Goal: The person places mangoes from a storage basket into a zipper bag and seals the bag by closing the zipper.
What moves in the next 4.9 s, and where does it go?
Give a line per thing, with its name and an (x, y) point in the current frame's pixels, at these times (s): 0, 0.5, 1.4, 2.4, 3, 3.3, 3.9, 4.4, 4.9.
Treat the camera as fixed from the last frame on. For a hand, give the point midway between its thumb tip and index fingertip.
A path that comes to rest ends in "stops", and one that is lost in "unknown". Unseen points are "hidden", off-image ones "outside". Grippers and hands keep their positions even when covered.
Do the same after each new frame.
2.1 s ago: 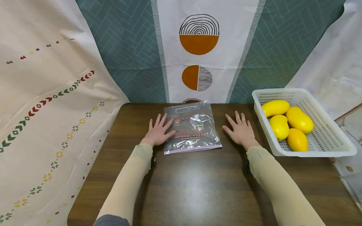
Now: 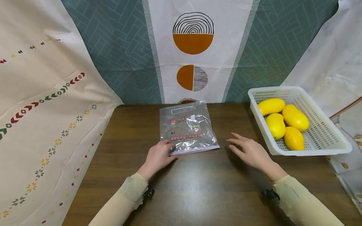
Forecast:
left hand: (175, 153) (173, 153) (167, 152) (170, 150) (168, 146) stops

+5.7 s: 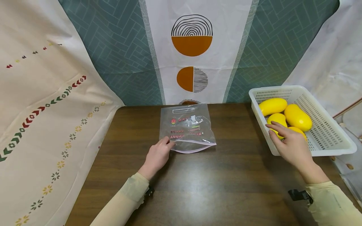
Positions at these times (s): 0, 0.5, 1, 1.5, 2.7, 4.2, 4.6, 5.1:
right hand: (267, 129) (275, 127) (278, 123) (275, 119) stops

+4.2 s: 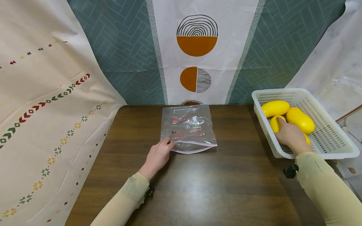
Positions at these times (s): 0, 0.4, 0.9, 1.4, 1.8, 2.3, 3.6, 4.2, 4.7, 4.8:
yellow mango: (279, 127) (279, 127) (279, 124) (287, 124) (292, 121) (286, 120) (263, 123) (253, 126) (250, 128) (249, 128)
right hand: (273, 122) (273, 122) (275, 120) (287, 119) (291, 116) (286, 117) (261, 122) (250, 126) (248, 128) (247, 128)

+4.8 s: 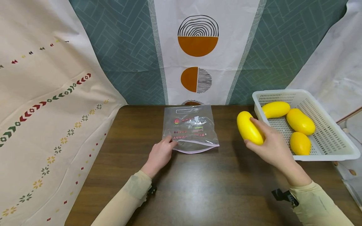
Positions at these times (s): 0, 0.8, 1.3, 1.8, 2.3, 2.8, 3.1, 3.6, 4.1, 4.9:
yellow mango: (250, 129) (233, 139) (215, 153) (206, 157) (201, 157) (196, 156) (195, 153) (195, 154) (192, 151) (187, 142)
right hand: (247, 129) (230, 141) (212, 157) (202, 161) (198, 161) (192, 159) (191, 157) (194, 161) (191, 159) (190, 149)

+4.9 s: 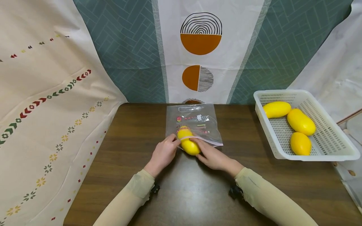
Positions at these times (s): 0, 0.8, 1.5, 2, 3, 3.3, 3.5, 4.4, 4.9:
yellow mango: (188, 141) (182, 131) (180, 125) (179, 120) (178, 115) stops
right hand: (191, 148) (183, 142) (179, 133) (181, 130) (179, 127) (179, 130) (179, 131) (180, 136) (179, 141)

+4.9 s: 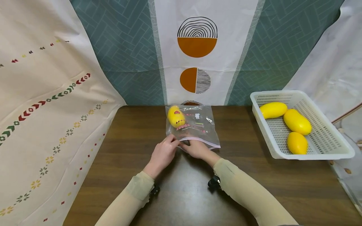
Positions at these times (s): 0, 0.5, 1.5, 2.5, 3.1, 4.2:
right hand: (178, 142) (188, 155) (228, 154) (266, 142) (299, 136) (298, 134)

